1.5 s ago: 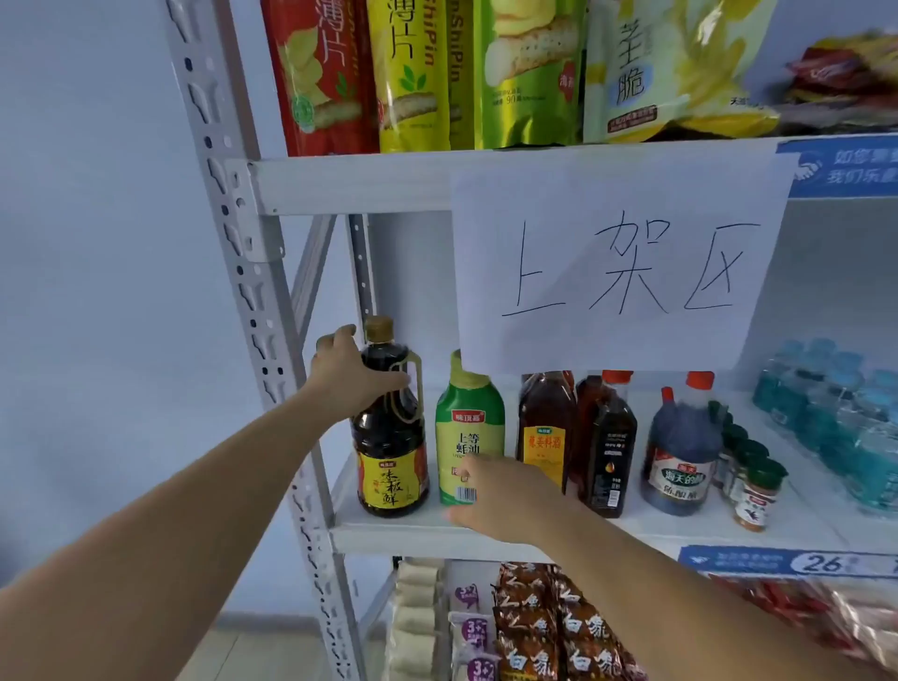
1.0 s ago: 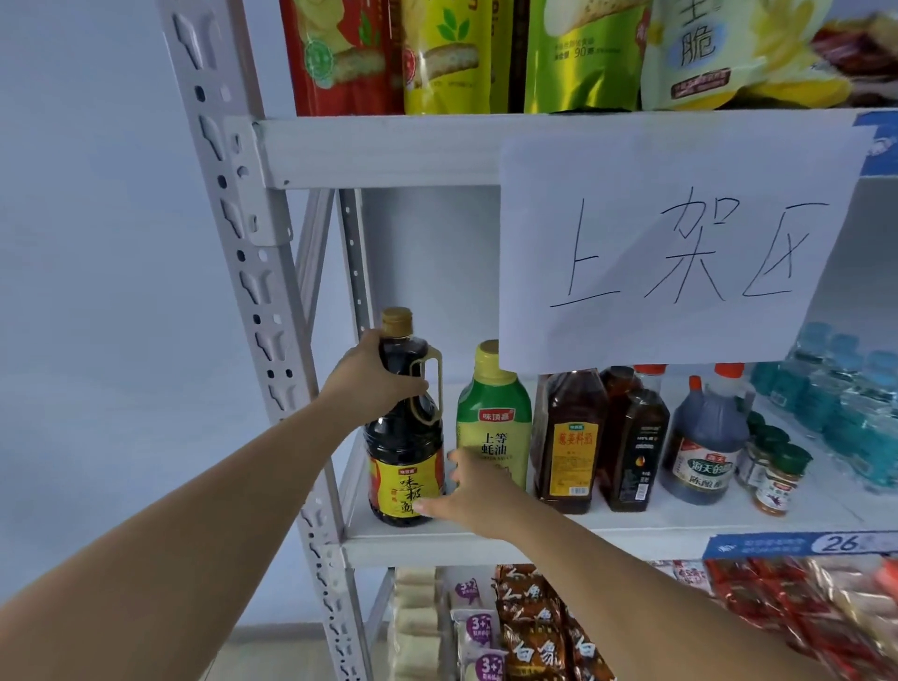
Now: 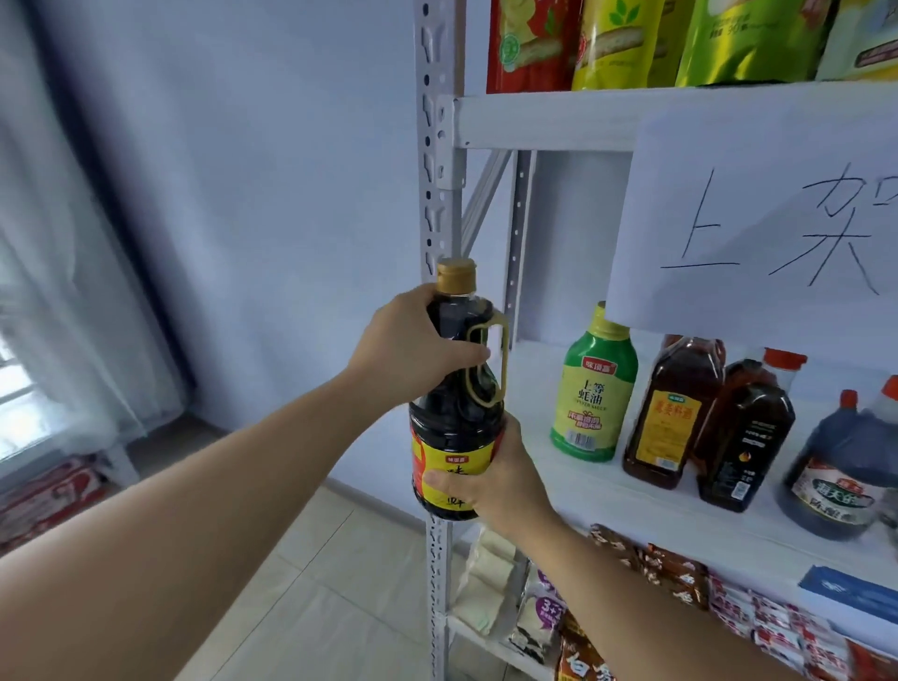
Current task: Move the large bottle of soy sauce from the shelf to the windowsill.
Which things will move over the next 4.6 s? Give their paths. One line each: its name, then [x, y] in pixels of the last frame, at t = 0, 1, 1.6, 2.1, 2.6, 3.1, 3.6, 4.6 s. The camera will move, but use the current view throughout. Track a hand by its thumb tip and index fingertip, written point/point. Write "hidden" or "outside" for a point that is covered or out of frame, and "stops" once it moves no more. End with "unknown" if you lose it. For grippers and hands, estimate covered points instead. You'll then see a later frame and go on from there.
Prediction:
large soy sauce bottle: [456, 396] outside outside outside outside outside outside outside
left hand: [487, 348]/[464, 305] outside outside outside outside outside outside outside
right hand: [426, 480]/[475, 408] outside outside outside outside outside outside outside

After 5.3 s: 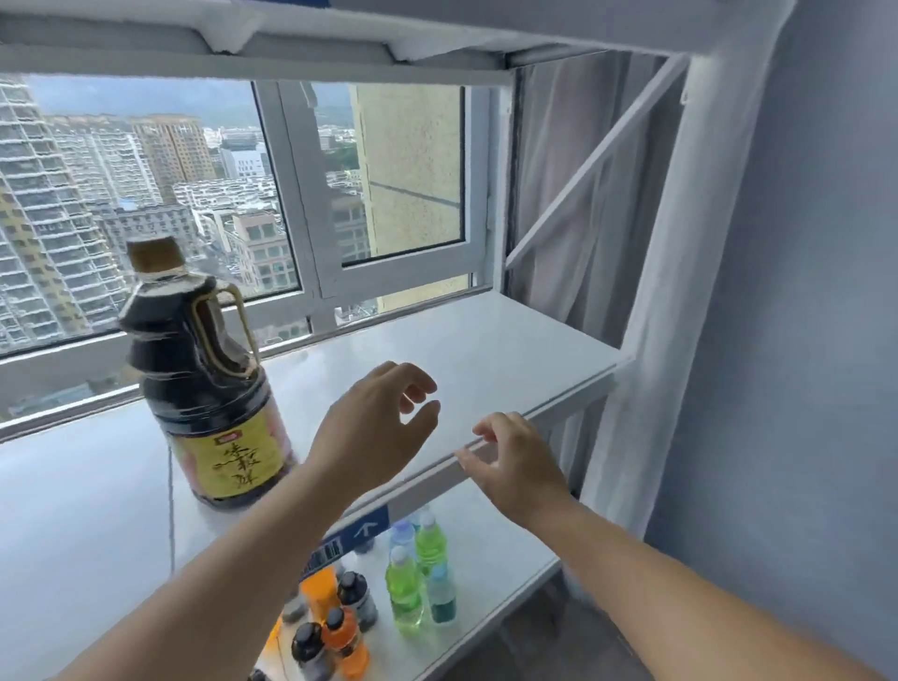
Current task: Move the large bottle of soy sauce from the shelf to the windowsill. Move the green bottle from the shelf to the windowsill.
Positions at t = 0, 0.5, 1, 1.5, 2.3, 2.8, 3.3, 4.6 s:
left hand: [435, 399]/[435, 390] [778, 530]/[771, 515] outside outside unknown
right hand: [461, 449]/[476, 435] [855, 599]/[862, 578] outside outside unknown

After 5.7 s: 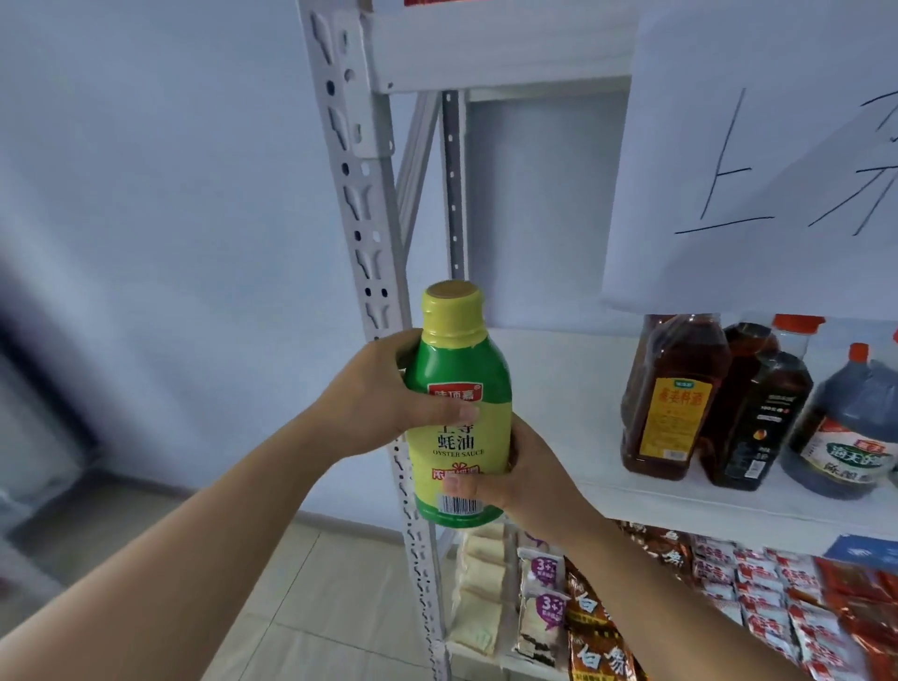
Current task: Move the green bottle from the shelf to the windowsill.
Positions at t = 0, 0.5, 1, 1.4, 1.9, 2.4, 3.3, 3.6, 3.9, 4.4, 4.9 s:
green oyster sauce bottle: [457, 407] [97, 462] outside outside outside outside outside outside outside outside outside
left hand: [470, 414]/[457, 361] [89, 459]/[63, 390] outside outside outside outside outside outside outside outside outside
right hand: [447, 485]/[460, 428] [94, 558]/[133, 476] outside outside outside outside outside outside outside outside outside

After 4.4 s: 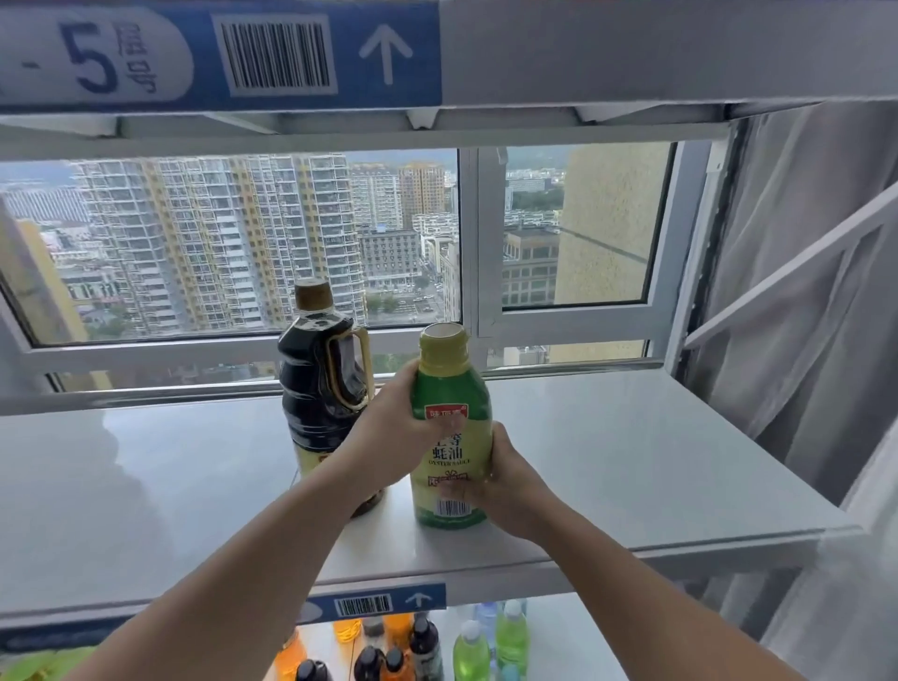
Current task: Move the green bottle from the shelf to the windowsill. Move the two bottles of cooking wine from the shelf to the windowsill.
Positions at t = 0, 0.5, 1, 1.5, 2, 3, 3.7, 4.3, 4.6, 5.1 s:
green oyster sauce bottle: [449, 428] [431, 421] [429, 420] [428, 421] [428, 421] [428, 421] hidden hidden hidden hidden
left hand: [461, 416]/[448, 373] [442, 400]/[427, 361] [437, 399]/[418, 356] [409, 455]/[405, 444] [532, 560]/[533, 564] unknown
right hand: [439, 489]/[460, 437] [424, 477]/[445, 426] [424, 479]/[451, 423] [484, 494]/[493, 492] [586, 595]/[595, 595] unknown

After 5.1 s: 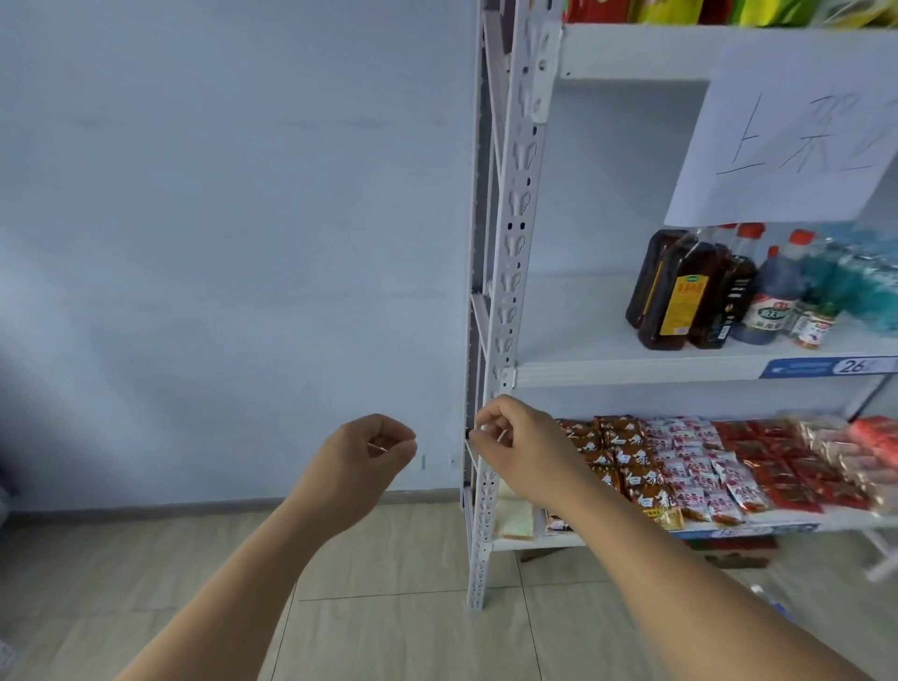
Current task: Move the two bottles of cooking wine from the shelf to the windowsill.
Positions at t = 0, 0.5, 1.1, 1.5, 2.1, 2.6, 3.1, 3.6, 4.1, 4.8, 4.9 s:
amber cooking wine bottle: [681, 285] [681, 285] [681, 285] [670, 292] [645, 299] [602, 295] [602, 294] [599, 297] [601, 313] [509, 363] [466, 370]
amber cooking wine bottle: [650, 274] [650, 274] [650, 274] [650, 274] [650, 274] [659, 278] [642, 283] [639, 285] [635, 305] [537, 342] [502, 339]
left hand: [408, 441]/[412, 443] [532, 398]/[535, 401] [684, 330]/[672, 325] [699, 296]/[658, 271] [670, 295]/[649, 283] [623, 298]/[604, 286] [621, 296]/[604, 284] [621, 300]/[599, 285] [624, 320]/[613, 299] [541, 373]/[525, 352] [496, 383]/[477, 359]
right hand: [472, 431]/[475, 422] [591, 393]/[593, 383] [716, 331]/[714, 319] [730, 324]/[732, 318] [693, 309]/[695, 291] [660, 294]/[673, 279] [643, 291]/[660, 288] [631, 290]/[649, 279] [638, 326]/[641, 306] [562, 377]/[547, 342] [526, 378]/[510, 341]

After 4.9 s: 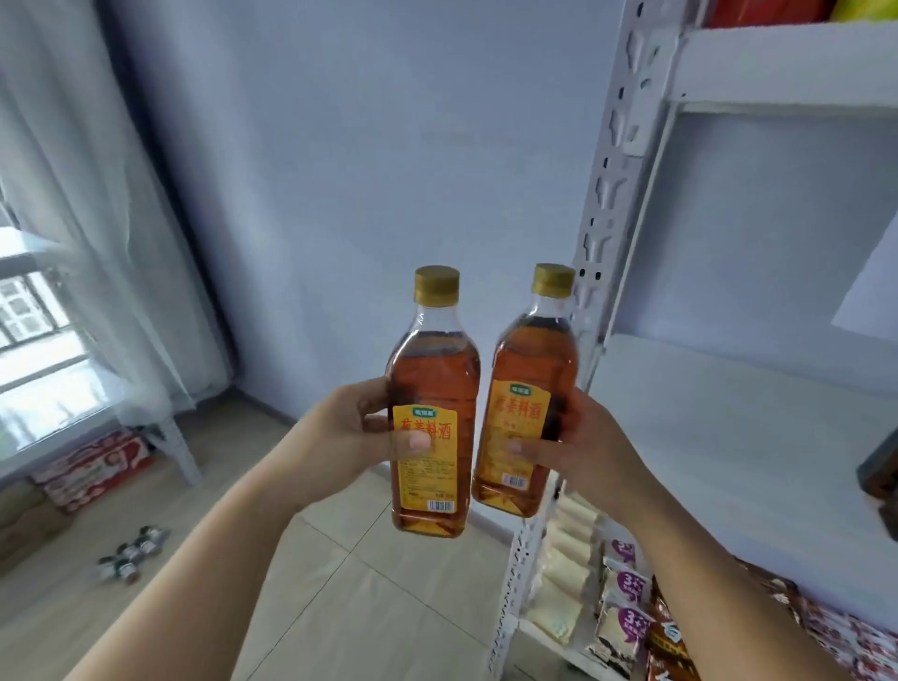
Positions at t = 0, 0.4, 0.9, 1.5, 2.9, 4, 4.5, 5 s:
amber cooking wine bottle: [432, 409] [114, 372] outside outside outside outside outside outside
amber cooking wine bottle: [526, 396] [258, 344] [126, 313] [48, 286] outside outside outside outside
left hand: [430, 433]/[434, 401] [144, 401]/[160, 373] [18, 377]/[30, 355] outside outside outside outside outside
right hand: [502, 447]/[515, 399] [272, 395]/[287, 361] [135, 362]/[152, 334] [52, 328]/[60, 305] outside outside outside outside

